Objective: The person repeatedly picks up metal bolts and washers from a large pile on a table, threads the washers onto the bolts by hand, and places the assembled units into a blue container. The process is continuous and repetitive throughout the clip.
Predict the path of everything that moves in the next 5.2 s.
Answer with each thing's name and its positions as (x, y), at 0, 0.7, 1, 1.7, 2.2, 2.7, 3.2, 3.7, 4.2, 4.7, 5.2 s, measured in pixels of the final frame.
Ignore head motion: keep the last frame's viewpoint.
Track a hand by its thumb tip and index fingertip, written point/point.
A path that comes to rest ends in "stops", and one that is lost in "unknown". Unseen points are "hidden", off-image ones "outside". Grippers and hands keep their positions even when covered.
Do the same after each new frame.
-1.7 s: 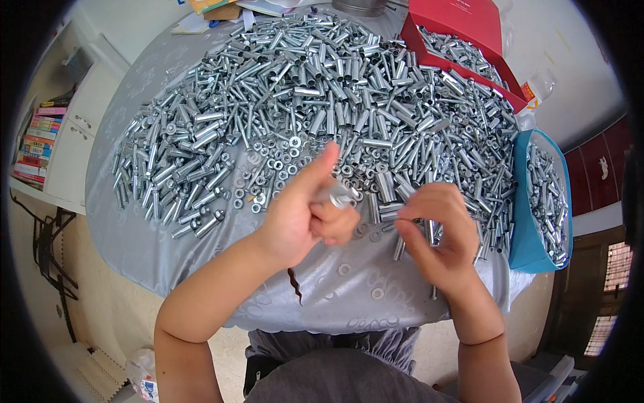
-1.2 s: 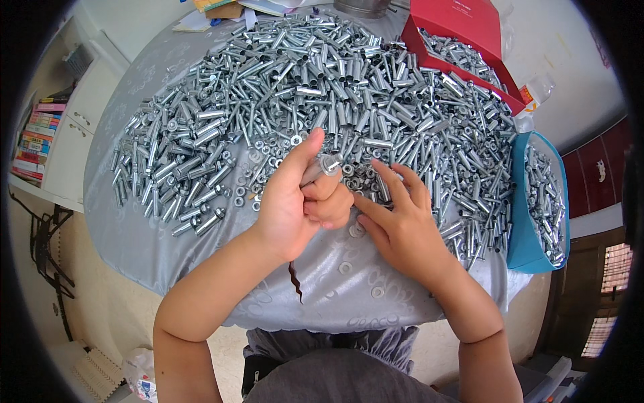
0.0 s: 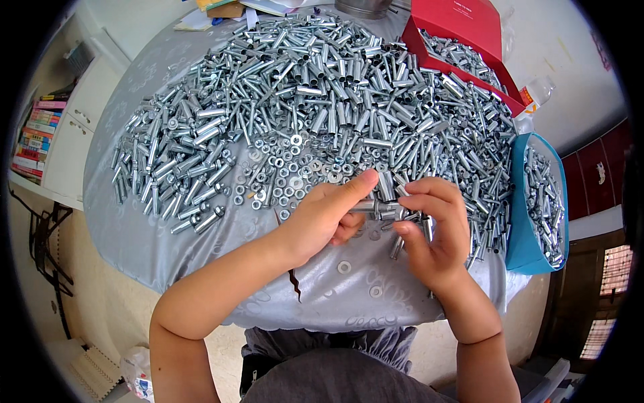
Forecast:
metal bolt with sleeve: (364, 207) (362, 215) (364, 231) (364, 235) (363, 234) (362, 234) (365, 237) (367, 238) (367, 240) (369, 240) (312, 145)
metal hex nut: (399, 214) (391, 221) (392, 240) (393, 243) (390, 239) (390, 242) (390, 243) (394, 243) (392, 247) (393, 247) (329, 138)
left hand: (368, 166)/(336, 219) (382, 201)/(359, 239) (379, 215)/(365, 239) (383, 221)/(365, 243) (381, 222)/(362, 243) (381, 220)/(359, 243) (383, 224)/(361, 244) (384, 229)/(363, 246) (384, 227)/(360, 246) (383, 226)/(359, 246) (295, 120)/(296, 168)
right hand: (389, 225)/(406, 200) (388, 226)/(389, 215) (384, 249)/(389, 241) (378, 253)/(385, 249) (379, 258)/(386, 246) (373, 258)/(386, 244) (375, 267)/(383, 245) (375, 266)/(390, 250) (370, 263)/(386, 250) (373, 264)/(383, 246) (401, 225)/(388, 226)

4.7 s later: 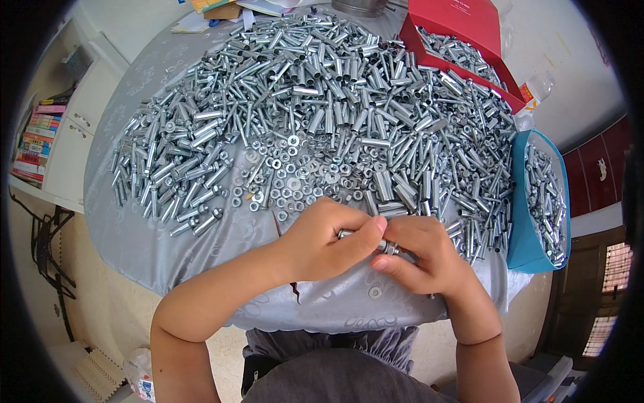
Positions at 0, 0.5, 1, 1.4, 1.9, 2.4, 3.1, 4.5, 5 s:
metal bolt with sleeve: (366, 241) (307, 146) hidden hidden hidden hidden hidden hidden hidden
metal hex nut: (391, 248) (324, 139) hidden hidden hidden hidden hidden hidden hidden
long metal bolt: hidden hidden hidden hidden hidden (334, 190) (341, 196) (355, 219) (348, 214)
metal tube sleeve: hidden (371, 205) (371, 205) (371, 205) (371, 210) (383, 201) (395, 195) (355, 219) (346, 214)
left hand: (380, 227)/(357, 247) (290, 121)/(291, 170) (224, 93)/(231, 109) (261, 163)/(250, 162) (268, 148)/(257, 150) (334, 163)/(346, 176) (368, 202)/(358, 198) (383, 220)/(375, 213) (379, 215)/(375, 217)
right hand: (371, 266)/(380, 247) (398, 226)/(385, 226) (386, 218)/(390, 211) (375, 222)/(384, 201) (377, 219)/(385, 205) (380, 220)/(388, 201) (392, 206)/(394, 187) (377, 233)/(379, 213) (383, 228)/(389, 208)

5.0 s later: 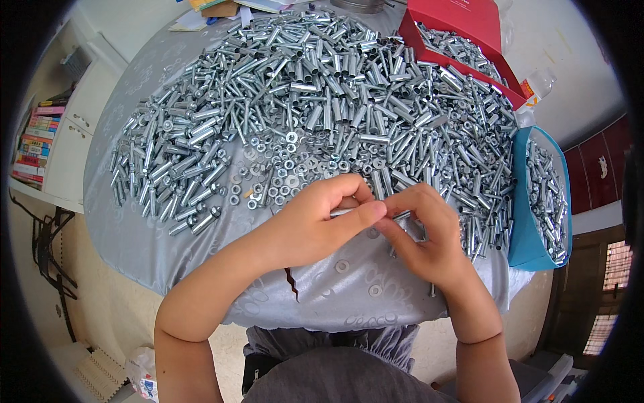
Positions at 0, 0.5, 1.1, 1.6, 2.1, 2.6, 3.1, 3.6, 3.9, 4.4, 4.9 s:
long metal bolt: (347, 212) (329, 175) (353, 213) (349, 215) (353, 224) (349, 225) (356, 220) (294, 149) (285, 142) (292, 146) (287, 138)
metal tube sleeve: (345, 212) (327, 176) hidden hidden (349, 224) (347, 225) (354, 220) (291, 150) (282, 143) (288, 147) (282, 138)
flat metal washer: hidden (358, 228) (378, 226) (379, 224) hidden hidden hidden hidden hidden hidden hidden
handful of metal sleeves and bolts: hidden hidden hidden hidden hidden hidden hidden hidden hidden (365, 158) (390, 123)
left hand: (379, 212)/(375, 214) (355, 170)/(352, 180) (373, 222)/(362, 231) (374, 222)/(362, 233) (384, 233)/(376, 228) (383, 233)/(366, 235) (390, 231)/(377, 220) (323, 133)/(318, 151) (317, 121)/(311, 142) (323, 127)/(313, 147) (315, 118)/(311, 139)
right hand: (383, 225)/(389, 205) (371, 235)/(371, 220) (378, 233)/(385, 220) (376, 235)/(384, 220) (382, 235)/(385, 221) (380, 233)/(389, 221) (379, 231)/(383, 218) (381, 197)/(379, 170) (345, 180)/(362, 131) (343, 176)/(359, 162) (369, 109)/(382, 125)

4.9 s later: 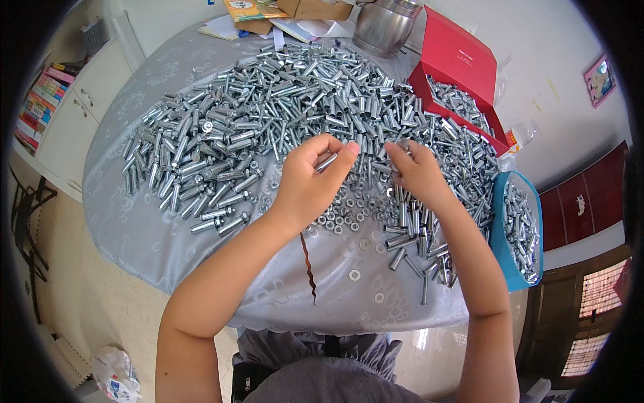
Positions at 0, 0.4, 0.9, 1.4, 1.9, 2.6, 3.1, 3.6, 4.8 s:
long metal bolt: (327, 161) (326, 161) (327, 161) (332, 167) (332, 168) (334, 168) (335, 169) (337, 170) (349, 202)
metal tube sleeve: (326, 161) (325, 161) (326, 161) (332, 167) (332, 168) (334, 168) (334, 169) (336, 170) (348, 202)
handful of metal sleeves and bolts: (401, 161) (433, 170) (425, 196) (383, 218) (382, 231) (395, 238) (390, 254) stops
left hand: (355, 150)/(345, 165) (355, 150)/(345, 166) (355, 150)/(343, 167) (361, 158)/(347, 169) (362, 161)/(350, 169) (364, 161)/(350, 171) (366, 161)/(351, 173) (364, 163)/(353, 173) (376, 200)/(363, 204)
right hand: (386, 147)/(392, 162) (424, 135)/(425, 148) (424, 157)/(425, 173) (357, 221)/(364, 233) (365, 238)/(370, 230) (377, 243)/(374, 236) (388, 231)/(382, 227) (406, 222)/(385, 212) (396, 229)/(392, 220)

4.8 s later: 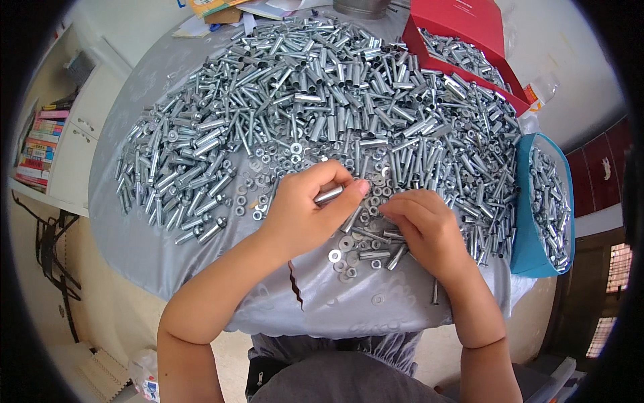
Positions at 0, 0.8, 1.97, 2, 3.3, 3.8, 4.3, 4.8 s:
long metal bolt: (330, 194) (335, 197) (357, 229) (357, 229) (360, 233) (339, 214) (347, 231) (352, 224)
metal tube sleeve: (329, 194) (334, 197) (354, 229) (354, 229) (358, 233) (338, 214) (345, 231) (348, 228)
flat metal washer: hidden hidden (369, 228) (369, 228) (371, 229) (353, 208) hidden hidden
small metal lock washer: hidden (380, 217) (390, 222) (389, 223) (387, 226) (357, 207) hidden hidden
left hand: (363, 189)/(349, 194) (362, 193)/(353, 198) (382, 236)/(367, 228) (383, 237)/(367, 228) (381, 238)/(376, 219) (364, 213)/(356, 208) (363, 225)/(373, 217) (370, 219)/(377, 211)
right hand: (396, 218)/(389, 209) (388, 220)/(391, 215) (399, 222)/(394, 208) (397, 223)/(392, 209) (392, 229)/(385, 226) (388, 254)/(384, 243) (409, 264)/(391, 258) (404, 273)/(381, 267)

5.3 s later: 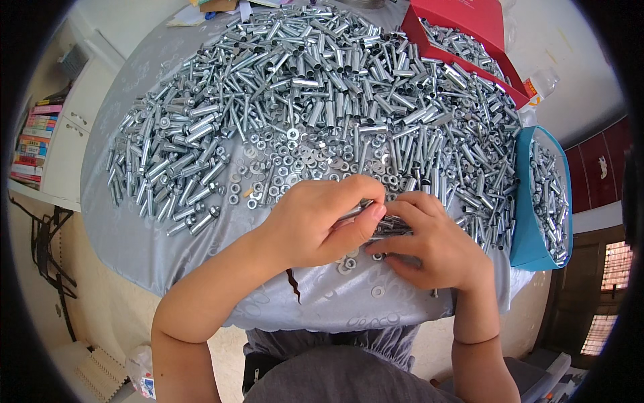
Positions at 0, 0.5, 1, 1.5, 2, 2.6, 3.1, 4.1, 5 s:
long metal bolt: (352, 213) (353, 216) (357, 228) (358, 228) hidden hidden hidden (368, 221) hidden
metal tube sleeve: (350, 214) (351, 216) (355, 228) (356, 228) hidden hidden hidden hidden hidden
flat metal washer: hidden (366, 210) (370, 225) (376, 227) hidden hidden hidden hidden hidden
metal hex nut: (378, 256) (377, 257) (394, 223) (384, 227) (380, 231) (379, 236) (381, 240) (375, 224) hidden
left hand: (371, 212)/(373, 202) (375, 217)/(375, 202) (369, 232)/(371, 214) (371, 229)/(373, 203) (363, 216)/(381, 198) (367, 219)/(389, 199) (367, 221)/(390, 206) (354, 200)/(373, 187) (351, 187)/(367, 176)
right hand: (398, 258)/(380, 251) (387, 264)/(382, 250) (393, 236)/(399, 211) (383, 239)/(387, 216) (376, 246)/(383, 227) (372, 252)/(380, 231) (373, 258)/(379, 234) (370, 254)/(382, 223) (388, 271)/(392, 258)

